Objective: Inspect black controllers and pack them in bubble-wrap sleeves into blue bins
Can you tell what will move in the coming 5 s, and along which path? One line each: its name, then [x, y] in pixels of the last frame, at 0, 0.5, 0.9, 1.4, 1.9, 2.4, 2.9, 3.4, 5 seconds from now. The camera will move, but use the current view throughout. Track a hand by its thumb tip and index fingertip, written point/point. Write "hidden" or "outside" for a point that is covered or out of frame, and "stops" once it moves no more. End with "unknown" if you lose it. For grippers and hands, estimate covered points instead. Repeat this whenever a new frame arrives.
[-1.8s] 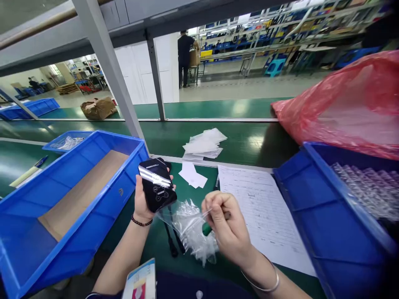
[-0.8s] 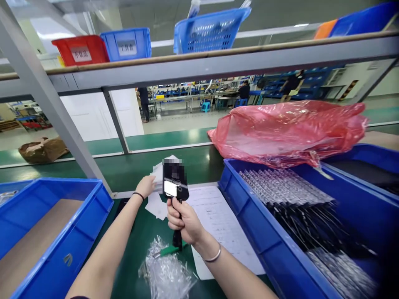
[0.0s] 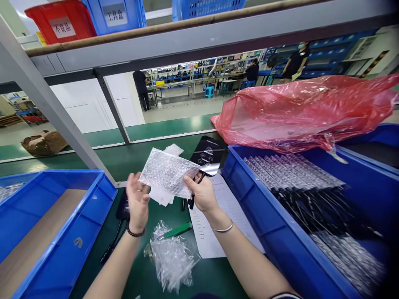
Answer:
black controller with cables: [208, 154] [172, 169] [156, 185] [154, 188] [153, 186] [152, 189] [147, 196] [158, 191] hidden
black controller with cables: [124, 205] [124, 205] [124, 205] [124, 205] [124, 205] [124, 205] [124, 205] [124, 205] [121, 191]
bubble-wrap sleeve: [168, 174] [122, 171] [122, 166] [123, 164] [126, 164] [124, 167] [120, 176] [152, 185] hidden
left hand: [149, 193]/[145, 180] [118, 171]/[120, 171] [119, 168]/[119, 169] [119, 169]/[126, 162] [125, 166]/[134, 164] [112, 177]/[145, 159] [95, 190]/[141, 158] [154, 200]/[168, 180] [123, 196]/[122, 188]
right hand: [183, 176]/[184, 169] [168, 193]/[176, 209] [162, 211]/[168, 219] [164, 213]/[180, 219] [163, 209]/[169, 216] [168, 214]/[169, 222] [166, 223]/[166, 230] [164, 213]/[164, 218] [358, 230]/[362, 251]

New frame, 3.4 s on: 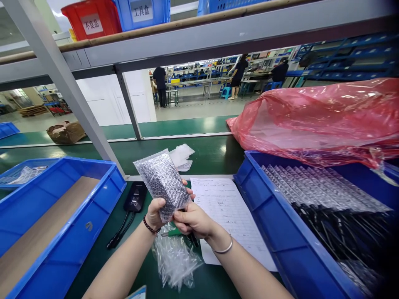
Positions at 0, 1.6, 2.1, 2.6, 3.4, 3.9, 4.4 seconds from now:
black controller with cables: [135, 197] [131, 184] [136, 191] [147, 203] [142, 190] [136, 197] [135, 199]
left hand: [164, 197]/[178, 179] [132, 189]/[132, 181] [122, 190]/[147, 186] [136, 198]/[148, 191] [134, 192]/[153, 187] [129, 193]/[142, 183] [115, 189]/[144, 185]
right hand: [172, 211]/[171, 217] outside [196, 235]/[192, 213] [142, 215]/[138, 190] [150, 240]/[152, 243] [147, 228]/[141, 230] [169, 225]/[168, 224]

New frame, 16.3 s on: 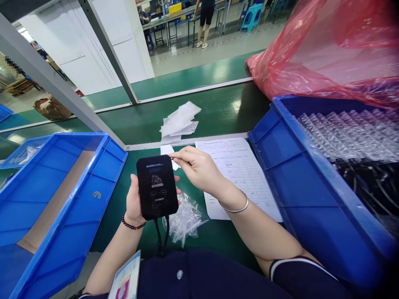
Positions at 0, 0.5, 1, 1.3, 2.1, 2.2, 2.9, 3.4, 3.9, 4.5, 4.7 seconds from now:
left hand: [135, 172]/[168, 168] [135, 172]/[168, 166] [135, 171]/[168, 167] [135, 171]/[168, 166] [136, 171]/[167, 165] [136, 171]/[167, 165] [135, 171]/[168, 167] [136, 171]/[167, 166] [136, 171]/[167, 165] [138, 175]/[166, 168] [142, 179]/[169, 171]

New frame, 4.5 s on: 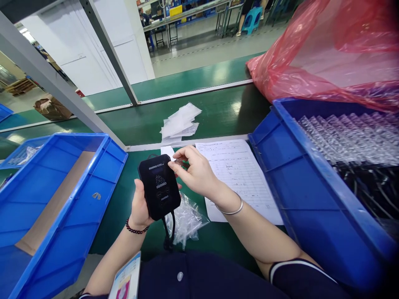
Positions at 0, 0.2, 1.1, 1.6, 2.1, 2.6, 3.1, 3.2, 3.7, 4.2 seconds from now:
black controller with cables: [160, 187] [162, 188] [121, 179] [101, 181] [186, 133] [233, 108] [250, 107] [244, 110] [178, 136] [168, 141]
bubble-wrap sleeve: hidden hidden hidden hidden [167, 132] [178, 122] [172, 132] [178, 139] [124, 135] [119, 131]
green utility knife: [185, 164] [184, 164] [186, 213] [180, 199] stops
clear protective film: [160, 187] [162, 187] [135, 224] [168, 210] hidden hidden hidden hidden hidden hidden
left hand: [139, 177]/[166, 169] [142, 181]/[170, 172] [94, 174]/[130, 163] [67, 182]/[106, 162] [167, 129]/[169, 130] [171, 126]/[169, 124] [147, 139]/[148, 141] [150, 151]/[153, 147] [123, 135]/[124, 136] [120, 131]/[117, 128]
right hand: [172, 162]/[175, 160] [173, 160]/[175, 161] [170, 221]/[170, 226] [165, 201]/[164, 201] [180, 163]/[179, 169] [215, 139]/[208, 147] [205, 142]/[208, 128] [203, 143]/[207, 131] [182, 167]/[178, 176] [176, 171]/[175, 180]

